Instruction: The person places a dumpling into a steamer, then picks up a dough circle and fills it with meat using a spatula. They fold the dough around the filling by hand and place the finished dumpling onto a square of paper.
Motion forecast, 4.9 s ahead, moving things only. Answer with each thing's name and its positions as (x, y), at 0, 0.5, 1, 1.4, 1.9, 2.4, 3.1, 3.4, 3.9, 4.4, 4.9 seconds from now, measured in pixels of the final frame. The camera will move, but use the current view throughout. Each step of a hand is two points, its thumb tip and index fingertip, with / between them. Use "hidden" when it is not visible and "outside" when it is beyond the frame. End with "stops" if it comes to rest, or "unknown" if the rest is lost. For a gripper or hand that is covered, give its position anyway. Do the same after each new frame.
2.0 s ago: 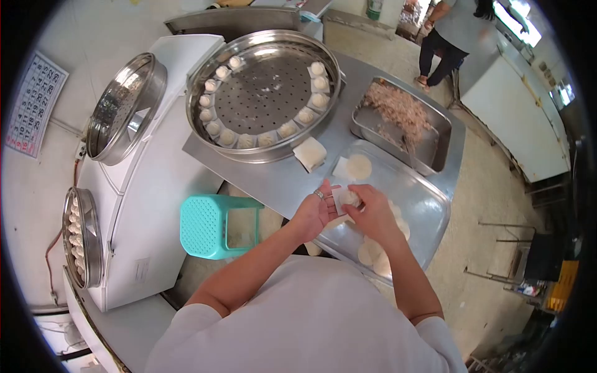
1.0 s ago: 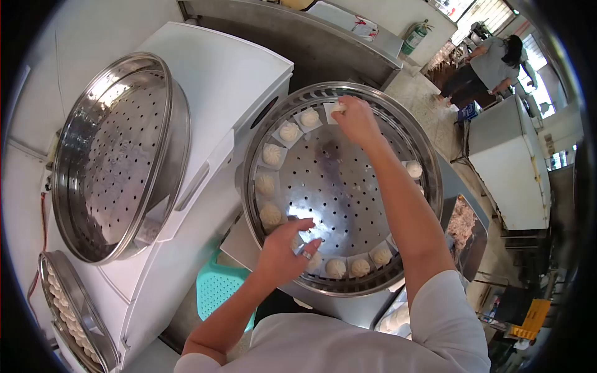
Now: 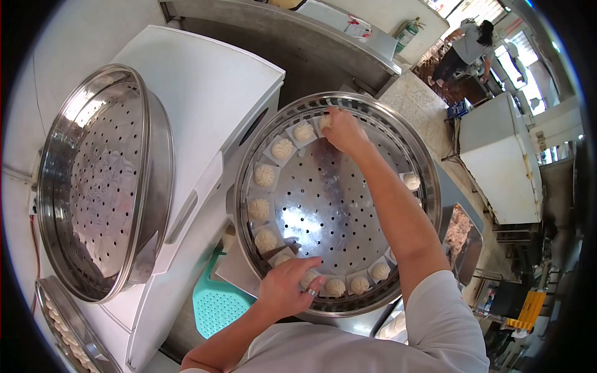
round white dough wrapper: (399, 322) (399, 322) (399, 322) (399, 322) (399, 316) (429, 307) (420, 324) (418, 328) (410, 337) (412, 328) (417, 321)
flat metal spatula: (460, 285) (460, 285) (460, 285) (460, 285) (460, 285) (460, 285) (460, 285) (460, 285) (468, 272) (463, 264) (460, 267)
left hand: (321, 278)/(317, 261) (322, 276)/(319, 259) (413, 327)/(415, 318) (400, 343)/(404, 336) (393, 344)/(399, 337) (401, 345)/(403, 336) (427, 335)/(427, 329) (425, 339)/(426, 331) (423, 341)/(419, 336) (426, 326)/(421, 323) (431, 315)/(427, 314)
right hand: (327, 127)/(330, 112) (437, 256)/(439, 255) (451, 348)/(448, 348) (422, 337)/(424, 332) (402, 331)/(404, 328) (442, 314)/(439, 311) (427, 336)/(424, 338) (432, 334)/(433, 332) (466, 282)/(464, 280) (471, 273)/(469, 270) (470, 276)/(467, 274)

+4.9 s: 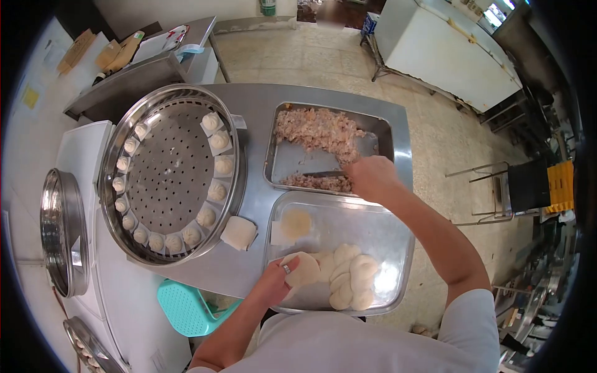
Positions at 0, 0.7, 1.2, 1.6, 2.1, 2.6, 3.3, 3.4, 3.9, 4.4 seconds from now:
round white dough wrapper: (301, 269) (295, 263) (300, 204) (305, 200) (311, 201) (309, 205) (274, 216) (272, 221) (272, 223) (269, 218)
flat metal spatula: (326, 173) (316, 183) (324, 207) (343, 217) (332, 222) (337, 218) (346, 171) (333, 173) (306, 175) (306, 183)
left hand: (297, 256)/(309, 257) (290, 250)/(304, 250) (275, 194)/(297, 184) (280, 192)/(301, 185) (288, 194)/(315, 188) (280, 189)/(312, 189) (276, 211)/(278, 204) (279, 217)/(280, 209) (272, 216)/(278, 212) (261, 208)/(273, 205)
right hand: (358, 179)/(356, 179) (336, 184)/(328, 179) (348, 234)/(337, 217) (367, 254)/(363, 239) (359, 260)/(354, 249) (367, 249)/(360, 236) (383, 187)/(371, 178) (369, 182)/(357, 173) (339, 178)/(325, 170) (334, 181)/(324, 174)

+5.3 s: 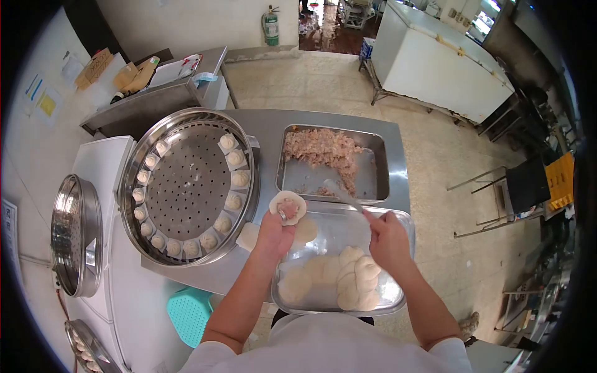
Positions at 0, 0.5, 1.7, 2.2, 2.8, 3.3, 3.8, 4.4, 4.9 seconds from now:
round white dough wrapper: (287, 207) (275, 247) (377, 299) (385, 304) (345, 299) (345, 307) (352, 314) (352, 312) (343, 308)
flat metal spatula: (351, 200) (369, 188) stops
left hand: (287, 204)/(290, 197) (274, 245)/(280, 236) (382, 296)/(384, 288) (388, 302)/(390, 292) (350, 298)/(354, 290) (348, 309)/(356, 300) (354, 313)/(364, 306) (349, 316)/(359, 306) (353, 307)/(353, 303)
right hand: (374, 231)/(365, 214) (362, 211)/(362, 207) (392, 298)/(386, 302) (400, 307)/(394, 298) (364, 301)/(362, 299) (361, 310)/(360, 306) (367, 317)/(368, 309) (368, 317)/(369, 313) (361, 314)/(364, 312)

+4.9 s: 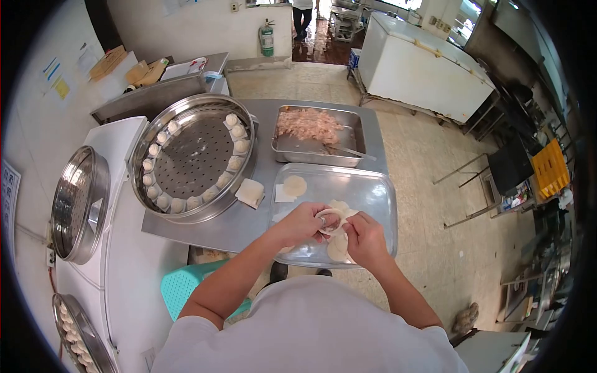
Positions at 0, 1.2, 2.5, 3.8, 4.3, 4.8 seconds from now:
round white dough wrapper: (329, 221) (326, 209) (325, 223) (325, 211) (323, 208) (320, 207)
left hand: (337, 219)/(338, 220) (308, 189)/(331, 198) (312, 195)/(328, 217) (307, 185)/(327, 204) (308, 177)/(331, 199) (301, 178)/(323, 201)
right hand: (346, 226)/(348, 224) (332, 217)/(332, 217) (333, 225)/(335, 224) (333, 212)/(333, 210) (333, 206)/(333, 203) (331, 207)/(330, 205)

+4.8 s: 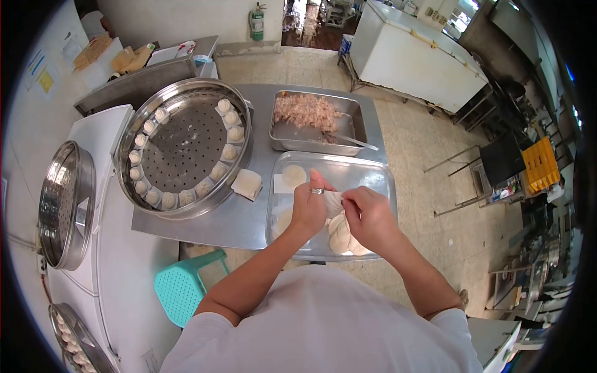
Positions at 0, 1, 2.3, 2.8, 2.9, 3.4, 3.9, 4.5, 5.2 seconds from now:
round white dough wrapper: (333, 203) (331, 211) (342, 226) (333, 219) (333, 219) (337, 220) (334, 222) (349, 230) (365, 245)
left hand: (313, 172)/(332, 195) (303, 165)/(333, 200) (323, 188)/(347, 219) (315, 180)/(344, 214) (314, 178)/(343, 214) (311, 181)/(343, 205) (308, 183)/(337, 209) (329, 186)/(363, 215) (338, 211)/(370, 223)
right hand: (346, 203)/(345, 201) (348, 215)/(348, 212) (355, 222)/(352, 217) (365, 207)/(361, 200) (365, 209)/(362, 202) (348, 216)/(350, 211) (349, 221)/(350, 219) (373, 247)/(377, 227) (371, 254)/(373, 232)

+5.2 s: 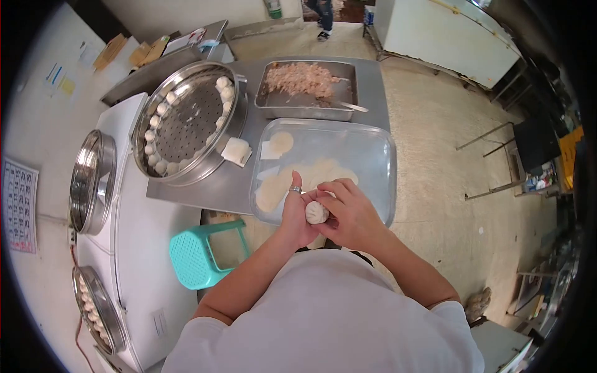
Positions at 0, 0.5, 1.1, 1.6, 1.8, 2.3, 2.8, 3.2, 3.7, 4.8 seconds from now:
round white dough wrapper: (316, 213) (286, 204) (270, 151) (281, 162) (290, 131) (274, 91) (275, 96) (289, 65) (283, 74) (325, 169)
left hand: (291, 173)/(329, 188) (269, 163)/(311, 181) (254, 142)/(289, 158) (270, 159)/(280, 160) (273, 169)/(280, 162) (244, 172)/(254, 171) (242, 174)/(251, 172) (241, 172)/(251, 172) (242, 170)/(248, 169) (264, 175)/(262, 173)
right hand: (323, 223)/(319, 197) (288, 214)/(278, 186) (261, 147)/(266, 140) (273, 151)/(270, 153) (286, 127)/(287, 127) (274, 93)/(274, 89) (278, 97)/(274, 97) (290, 65)/(288, 61) (286, 73)/(281, 71) (323, 166)/(322, 161)

